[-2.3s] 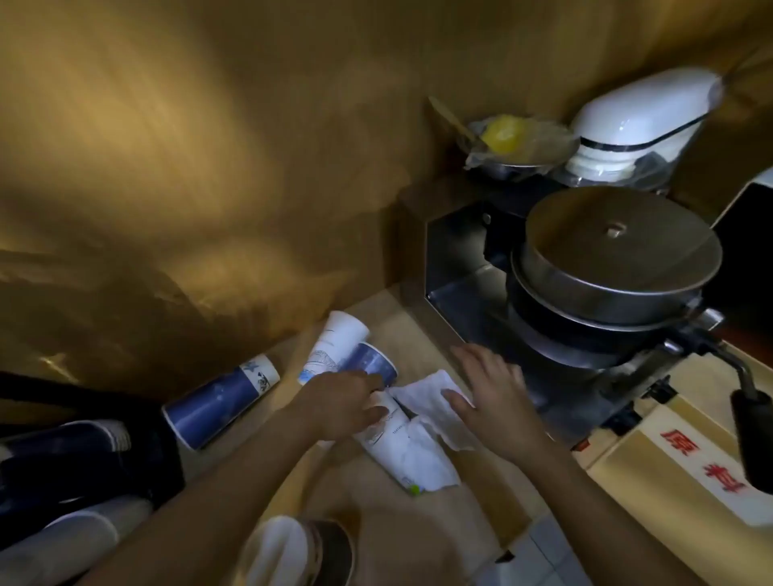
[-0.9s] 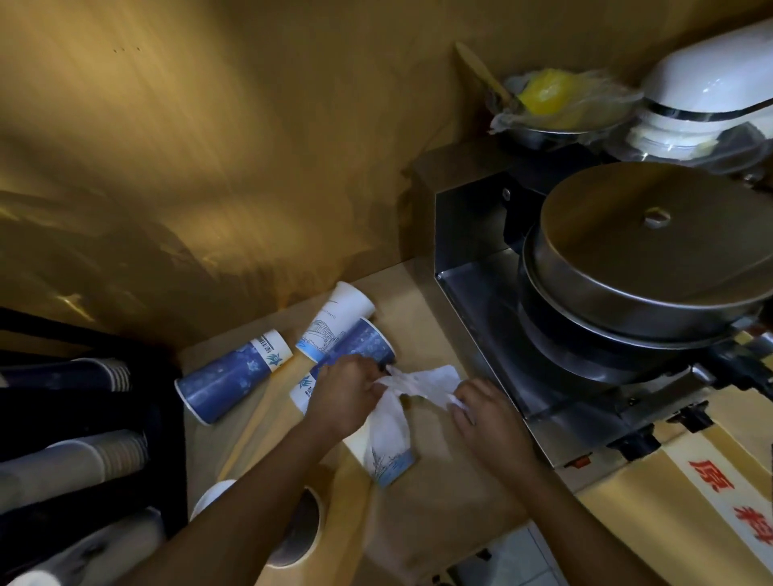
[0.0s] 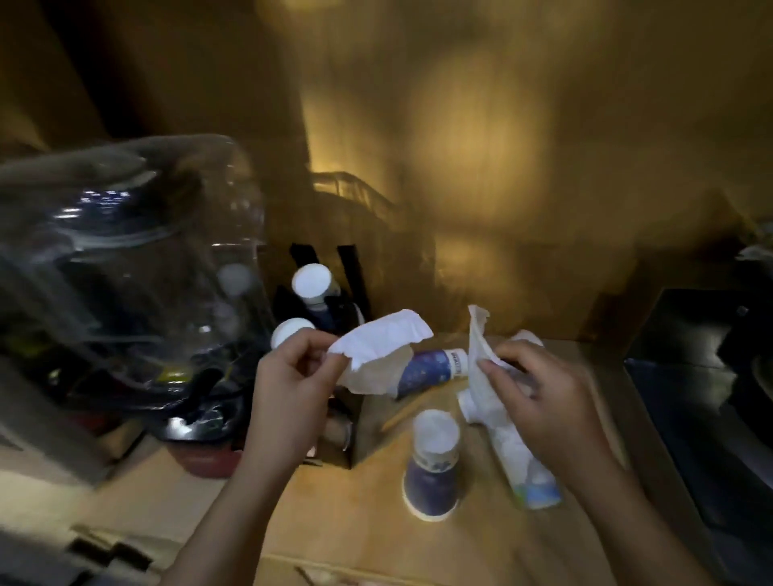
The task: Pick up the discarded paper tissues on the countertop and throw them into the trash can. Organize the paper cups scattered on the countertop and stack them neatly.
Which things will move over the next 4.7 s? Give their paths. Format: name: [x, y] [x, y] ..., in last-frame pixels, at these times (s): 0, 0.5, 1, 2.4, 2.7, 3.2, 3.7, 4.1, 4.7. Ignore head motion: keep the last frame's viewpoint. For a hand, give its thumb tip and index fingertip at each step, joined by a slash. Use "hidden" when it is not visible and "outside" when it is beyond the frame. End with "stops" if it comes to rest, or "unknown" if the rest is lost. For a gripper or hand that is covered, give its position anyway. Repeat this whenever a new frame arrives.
white paper tissue: [377, 350] [35, 535] outside outside outside outside hidden hidden hidden
white paper tissue: [483, 366] [176, 506] outside outside outside outside hidden hidden hidden
left hand: [343, 350]/[353, 356] outside outside outside outside [206, 447]/[210, 417] [431, 325]/[427, 314] [467, 298]/[463, 292] [485, 327]/[485, 328]
right hand: [481, 360]/[480, 363] [138, 498]/[149, 497] outside outside [55, 581]/[62, 545] [250, 430]/[255, 387] [484, 330]/[484, 309] [512, 308]/[513, 297] [540, 379]/[544, 375]

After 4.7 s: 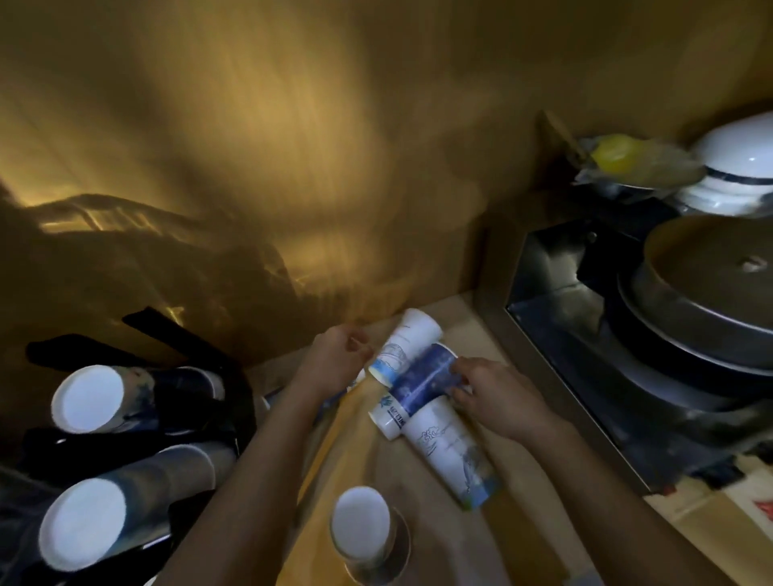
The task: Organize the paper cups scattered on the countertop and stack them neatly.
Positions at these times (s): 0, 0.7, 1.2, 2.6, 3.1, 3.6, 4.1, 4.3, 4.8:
white paper cup with blue base: [405, 346] [407, 341] [397, 333] [415, 395] [409, 397] hidden hidden hidden hidden
white paper cup with blue base: [451, 452] [441, 441] [456, 413] [496, 358] [438, 320] [404, 388] [409, 399] [416, 410] [416, 410]
blue paper cup: [329, 399] [329, 399] [329, 399] [329, 399] [329, 399] [329, 399] [329, 399] [329, 399] [304, 375]
blue paper cup: [414, 389] [414, 389] [414, 389] [414, 389] [414, 389] [414, 389] [414, 389] [414, 389] [385, 368]
left hand: [371, 344]/[370, 342] [395, 367]/[378, 351] [401, 362]/[367, 342] [423, 390]/[420, 347] [423, 403]/[406, 341] [396, 345]/[396, 346] [394, 379]/[402, 365] [345, 354]/[345, 341] [315, 385]/[293, 362]
right hand: [447, 381]/[449, 371] [445, 492]/[459, 427] [472, 443]/[483, 384] [494, 353]/[519, 317] [442, 319]/[459, 265] [391, 382]/[406, 328] [388, 393]/[401, 358] [380, 335]/[385, 316] [391, 386]/[363, 362]

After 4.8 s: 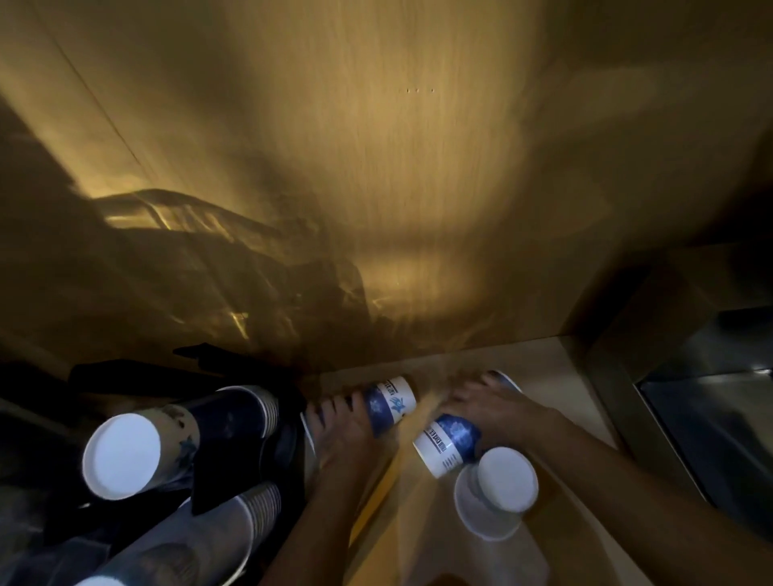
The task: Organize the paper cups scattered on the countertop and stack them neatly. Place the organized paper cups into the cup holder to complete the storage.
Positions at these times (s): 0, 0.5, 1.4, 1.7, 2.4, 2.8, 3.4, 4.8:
blue paper cup: [365, 412] [372, 408] [403, 421] [405, 421] hidden hidden hidden hidden
blue paper cup: [461, 429] [483, 423] [510, 377] [478, 352] [402, 423] [409, 429] [435, 552] [435, 552]
left hand: [374, 424]/[354, 390] [395, 414]/[363, 393] [425, 452]/[388, 395] [426, 452]/[388, 397] [367, 425]/[367, 417] [413, 389]/[406, 362] [396, 391]/[376, 368] [402, 532]/[367, 483]
right hand: [464, 449]/[434, 408] [467, 452]/[440, 403] [489, 396]/[497, 333] [468, 366]/[535, 262] [418, 425]/[419, 381] [417, 415]/[416, 383] [433, 409]/[423, 358] [394, 575]/[426, 468]

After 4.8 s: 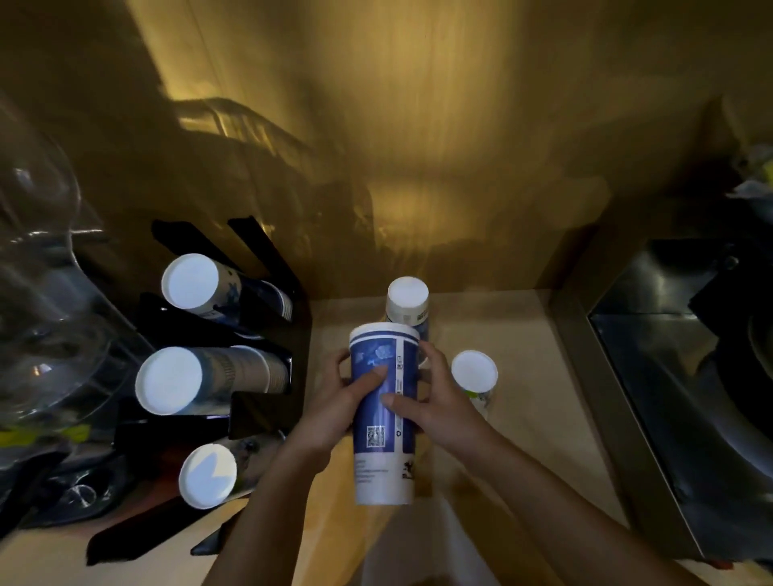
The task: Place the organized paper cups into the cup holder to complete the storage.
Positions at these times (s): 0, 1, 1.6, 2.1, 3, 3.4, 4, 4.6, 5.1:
blue paper cup: [384, 414] [378, 327] [366, 403] [377, 384] [397, 399] [397, 391] [390, 391] [374, 405] [370, 433]
white paper cup with sketch print: [384, 329] [393, 282] [408, 273] [422, 288] [519, 296] [484, 364] [464, 399] stops
blue paper cup: hidden hidden [380, 323] [396, 332] [395, 344] [396, 348] [399, 334] [381, 325] [389, 317]
left hand: [388, 367]/[364, 346] [429, 352]/[372, 262] [407, 383]/[367, 298] [427, 382]/[383, 292] [422, 394]/[376, 327] [424, 398]/[365, 332] [426, 385]/[379, 320] [416, 375]/[375, 311] [389, 396]/[374, 335]
right hand: [379, 394]/[410, 337] [392, 304]/[392, 316] [460, 239]/[451, 257] [470, 316]/[419, 254] [487, 336]/[527, 287] [462, 395]/[496, 353] [485, 299]/[482, 287] [389, 327]/[388, 342] [414, 290]/[406, 304]

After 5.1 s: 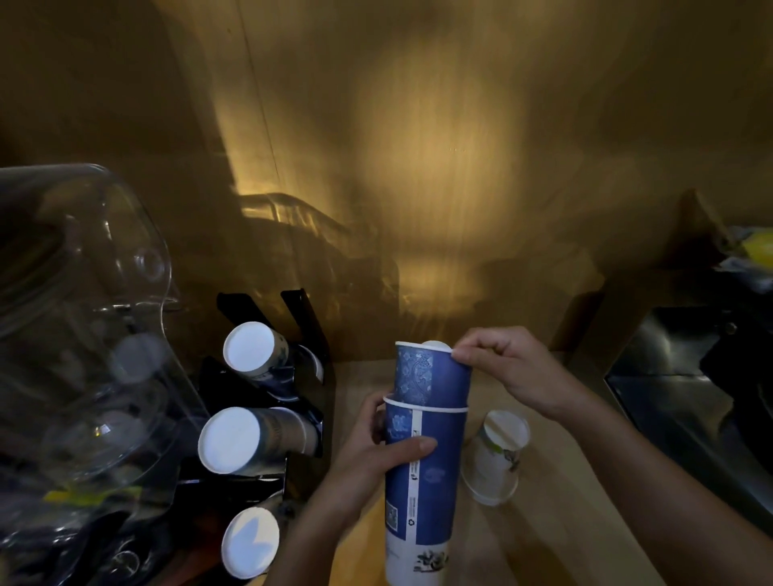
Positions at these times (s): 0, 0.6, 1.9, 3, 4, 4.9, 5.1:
blue paper cup: [422, 489] [400, 475] [320, 312] [256, 315] [261, 344] stops
blue paper cup: [431, 377] [414, 398] hidden hidden hidden hidden hidden
left hand: [436, 452]/[413, 394] [443, 442]/[395, 379] [334, 375]/[305, 323] [189, 323]/[241, 306] [342, 324]/[300, 290] [527, 502]/[487, 448] [516, 481]/[481, 430]
right hand: [453, 353]/[446, 365] [428, 424]/[426, 423] [349, 364]/[344, 332] [260, 358]/[267, 289] [361, 338]/[362, 311] [492, 473]/[501, 421] [483, 451]/[496, 398]

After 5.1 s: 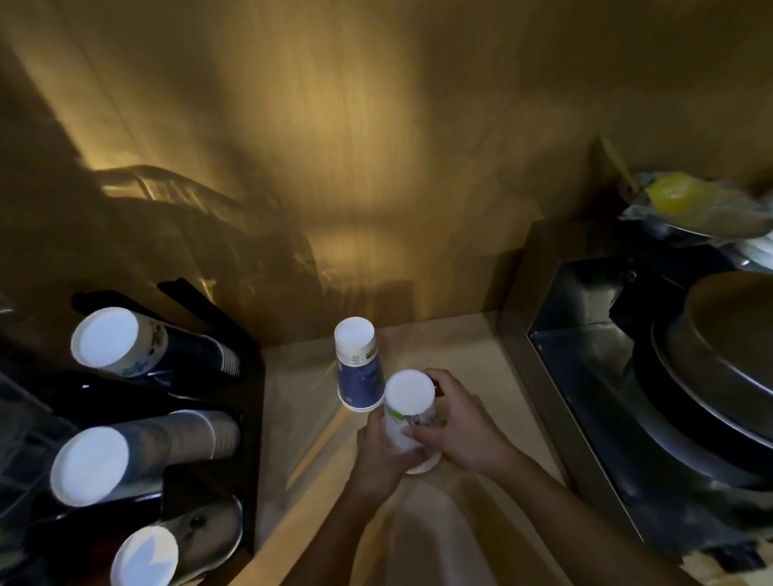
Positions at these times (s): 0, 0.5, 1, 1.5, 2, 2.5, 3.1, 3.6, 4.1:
blue paper cup: [359, 364] [359, 364] [359, 364] [359, 364] [359, 364] [359, 364] [356, 360] [358, 366] [341, 345]
white paper cup with sketch print: [412, 418] [312, 342] [47, 398] [75, 451] [99, 464] [112, 453] stops
left hand: [436, 452]/[405, 404] [348, 378]/[303, 323] [126, 453]/[53, 379] [141, 478]/[59, 431] [126, 474]/[53, 447] [240, 378]/[206, 362] [374, 380]/[341, 332] [381, 387]/[346, 356] [367, 373]/[328, 344]
right hand: [399, 429]/[414, 372] [312, 374]/[322, 299] [64, 466]/[7, 285] [100, 481]/[57, 417] [127, 478]/[104, 431] [267, 369]/[266, 319] [354, 352]/[364, 300] [343, 365]/[354, 325] [331, 341]/[342, 298]

